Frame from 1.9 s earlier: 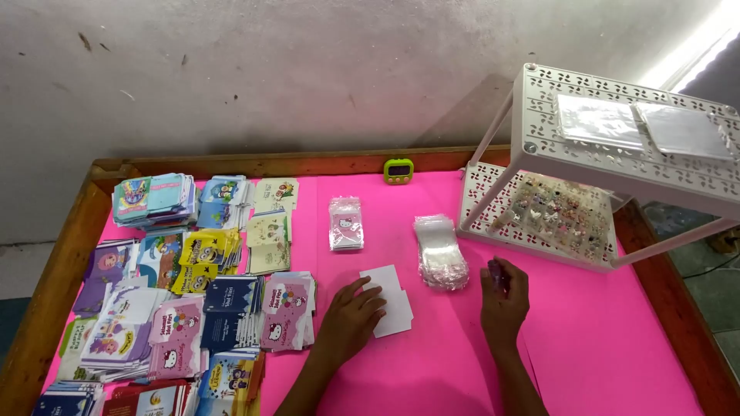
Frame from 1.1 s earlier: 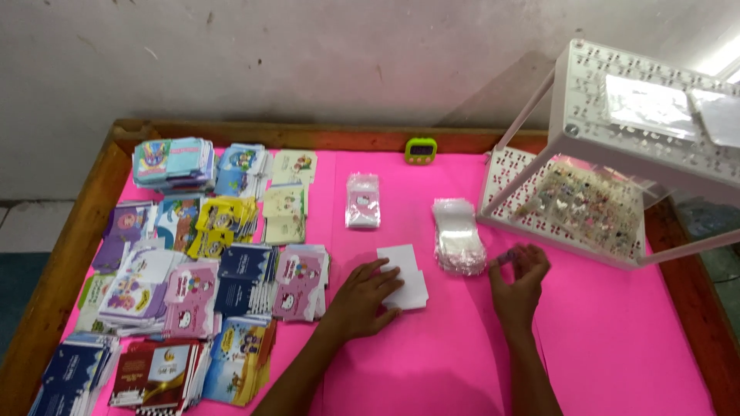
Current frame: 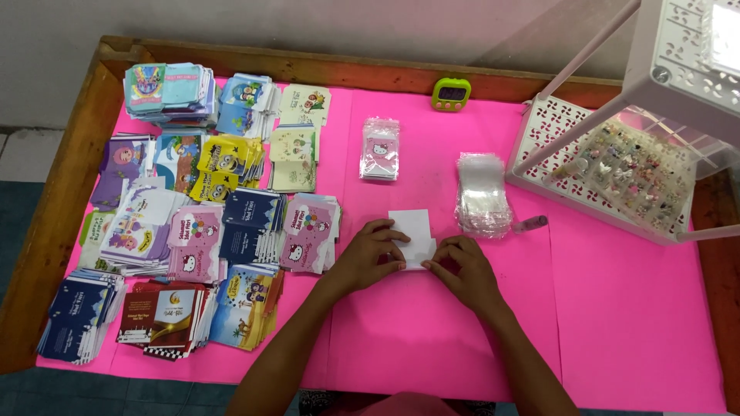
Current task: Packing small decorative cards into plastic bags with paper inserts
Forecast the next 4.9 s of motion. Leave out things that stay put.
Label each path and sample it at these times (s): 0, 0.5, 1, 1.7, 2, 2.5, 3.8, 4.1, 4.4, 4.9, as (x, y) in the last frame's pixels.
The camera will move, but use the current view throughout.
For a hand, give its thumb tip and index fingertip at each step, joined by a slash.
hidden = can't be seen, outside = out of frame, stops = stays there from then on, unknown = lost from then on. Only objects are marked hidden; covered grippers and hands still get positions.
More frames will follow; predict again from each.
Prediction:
left hand: (404, 265)/(401, 262) (400, 264)/(408, 264) (402, 269)/(408, 266) (403, 267)/(410, 266) (405, 270)/(410, 266) (405, 270)/(410, 268) (395, 271)/(410, 266) (395, 271)/(409, 262) (392, 270)/(408, 264) (388, 267)/(407, 265)
right hand: (428, 264)/(435, 263) (427, 264)/(436, 263) (426, 265)/(436, 263) (427, 264)/(437, 262) (435, 256)/(440, 255) (426, 268)/(436, 255) (403, 277)/(416, 295) (400, 276)/(409, 290) (419, 275)/(428, 290) (434, 272)/(442, 287)

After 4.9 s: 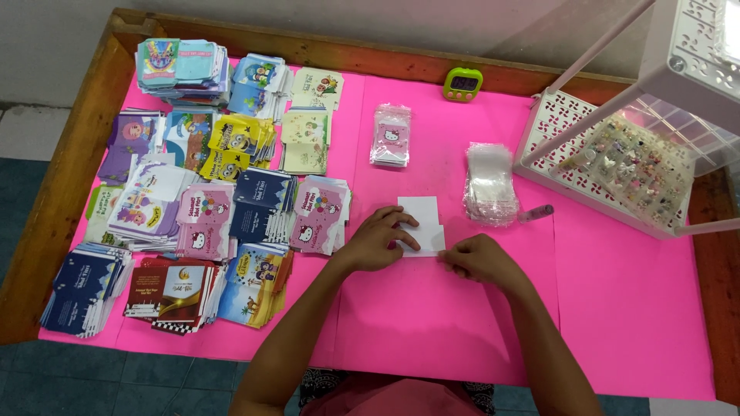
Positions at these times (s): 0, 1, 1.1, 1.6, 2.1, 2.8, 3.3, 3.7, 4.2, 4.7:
pink Hello Kitty card with white back: (421, 226) (420, 225) (420, 225) (420, 227) (414, 240) (408, 240) stops
left hand: (397, 251)/(416, 250) (402, 257)/(415, 251) (400, 256)/(418, 244) (426, 260)/(422, 233) (422, 246)/(420, 228) (419, 236)/(426, 229) (420, 238)/(428, 227) stops
right hand: (443, 256)/(450, 271) (419, 259)/(432, 272) (429, 257)/(441, 272) (427, 252)/(448, 243) (435, 245)/(439, 222) (435, 246)/(440, 229) (437, 249)/(441, 229) (445, 249)/(437, 229) (447, 243)/(436, 228) (448, 245)/(444, 235)

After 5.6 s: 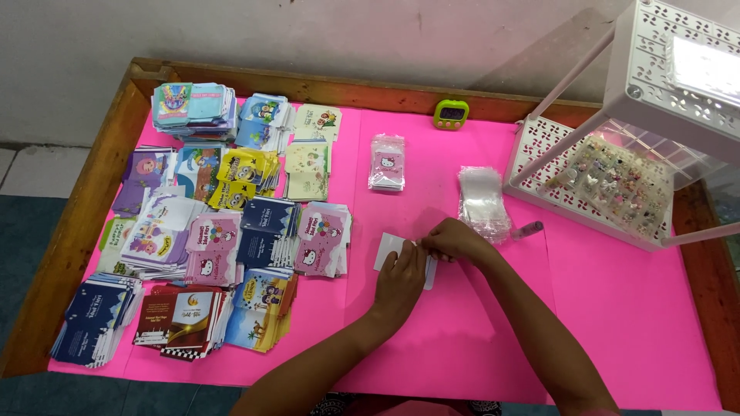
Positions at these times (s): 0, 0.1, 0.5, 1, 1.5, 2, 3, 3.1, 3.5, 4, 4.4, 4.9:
pink Hello Kitty card with white back: (406, 261) (406, 261) (406, 260) (406, 260) (421, 222) (449, 222) (449, 222) (447, 221) (438, 221) (439, 241) (446, 237) (447, 236)
left hand: (416, 256)/(418, 249) (416, 256)/(419, 246) (414, 261)/(418, 248) (414, 259)/(418, 248) (441, 272)/(436, 269) (431, 253)/(428, 256) (431, 252)/(424, 260) (428, 253)/(427, 254) (430, 249)/(423, 250) (438, 265)/(433, 259) (431, 254)/(434, 245) (428, 254)/(433, 246)
right hand: (421, 245)/(431, 255) (424, 245)/(432, 256) (443, 252)/(448, 261) (432, 255)/(437, 246) (444, 243)/(447, 235) (433, 253)/(441, 254) (461, 241)/(467, 246) (458, 240)/(464, 248) (479, 238)/(472, 225) (447, 253)/(442, 244) (440, 250)/(442, 245) (437, 252)/(444, 247)

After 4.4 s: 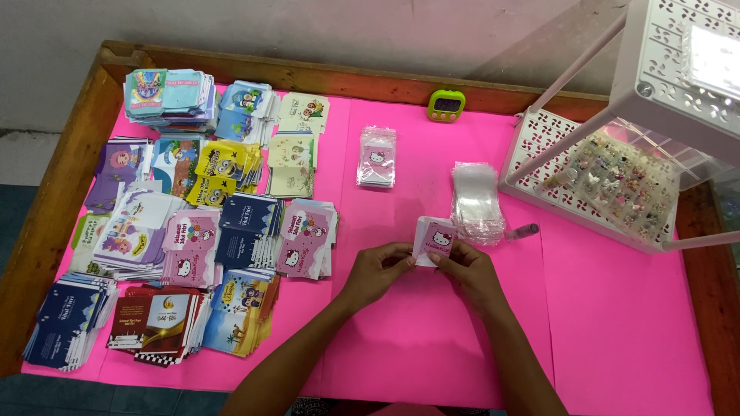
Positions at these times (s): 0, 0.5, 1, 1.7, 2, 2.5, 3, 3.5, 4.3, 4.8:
pink Hello Kitty card with white back: (434, 242) (434, 241) (430, 242) (432, 251) (429, 253) (428, 258) (427, 251) (424, 246) (411, 230) (414, 256)
left hand: (417, 260)/(421, 250) (414, 259)/(420, 250) (414, 261)/(416, 255) (408, 264)/(413, 258) (405, 264)/(410, 259) (405, 267)/(409, 262) (403, 263)/(406, 260) (399, 259)/(403, 254) (392, 246)/(394, 243) (411, 257)/(406, 240)
right hand: (426, 255)/(430, 249) (423, 257)/(432, 251) (418, 259)/(427, 254) (434, 253)/(438, 254) (435, 247)/(437, 251) (440, 249)/(442, 254) (433, 254)/(438, 262) (427, 257)/(431, 266) (439, 243)/(428, 246) (429, 251)/(421, 251)

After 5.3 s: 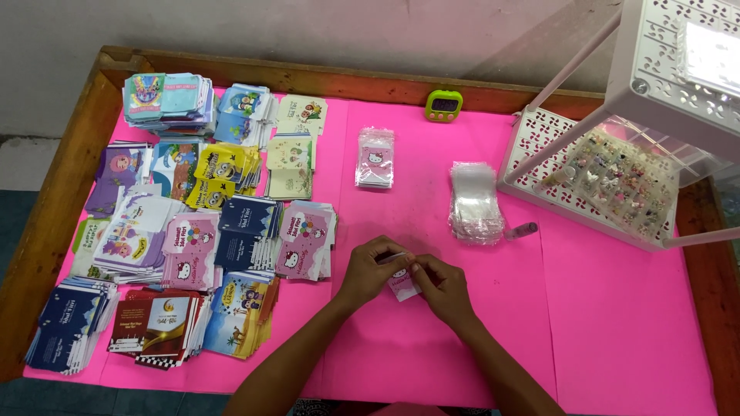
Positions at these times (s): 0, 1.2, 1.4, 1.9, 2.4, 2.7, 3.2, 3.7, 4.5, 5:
pink Hello Kitty card with white back: (401, 277) (427, 274) (423, 277) (439, 271) (422, 262) (417, 267) (399, 255) (412, 249) (421, 256) (416, 254)
clear plastic bag: hidden hidden hidden hidden hidden hidden hidden (478, 197) (477, 198) (402, 240)
left hand: (413, 254)/(411, 254) (411, 263)/(411, 260) (409, 270)/(407, 271) (409, 281)/(402, 280) (410, 260)/(410, 259) (412, 252)/(408, 243) (382, 231)/(385, 235) (406, 251)/(399, 236) (404, 250)/(414, 240) (394, 238)/(397, 232)
right hand: (415, 265)/(405, 268) (433, 251)/(429, 250) (419, 262)/(419, 262) (440, 249)/(438, 251) (423, 254)/(427, 239) (424, 257)/(420, 254) (435, 258)/(433, 257) (476, 233)/(482, 214) (464, 233)/(488, 209) (414, 268)/(410, 250)

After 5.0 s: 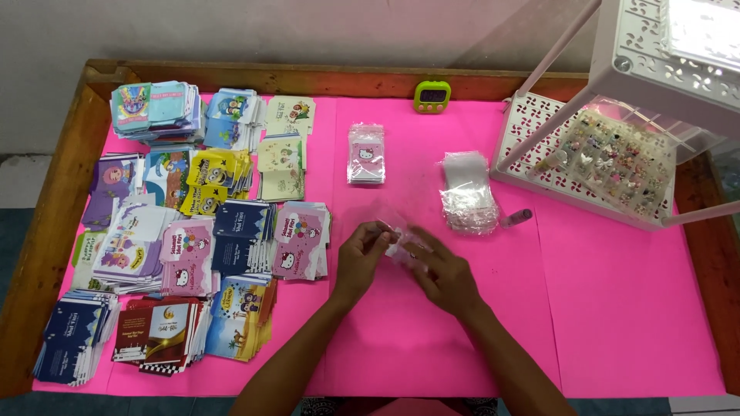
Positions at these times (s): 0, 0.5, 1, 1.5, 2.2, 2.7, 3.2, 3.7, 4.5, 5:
pink Hello Kitty card with white back: (406, 250) (406, 250) (410, 248) (408, 260) (410, 260) (408, 252) (406, 249) (398, 238) (409, 237) (414, 236)
clear plastic bag: (395, 236) (373, 226) (365, 219) (366, 221) (364, 220) (374, 218) (389, 231) (396, 237) (416, 242) (419, 243)
left hand: (387, 234)/(390, 228) (385, 232)/(387, 225) (376, 226)/(376, 218) (375, 226)/(375, 218) (372, 223)/(371, 216) (382, 228)/(381, 217) (392, 234)/(389, 221) (402, 239)/(398, 226) (407, 243)/(402, 249) (400, 243)/(399, 238)
right hand: (409, 263)/(404, 245) (447, 228)/(469, 209) (406, 261)/(424, 232) (413, 262)/(422, 248) (420, 252)/(421, 245) (415, 251)/(417, 244) (415, 249)/(421, 234) (419, 252)/(418, 247) (425, 247)/(429, 240) (424, 246)/(430, 236)

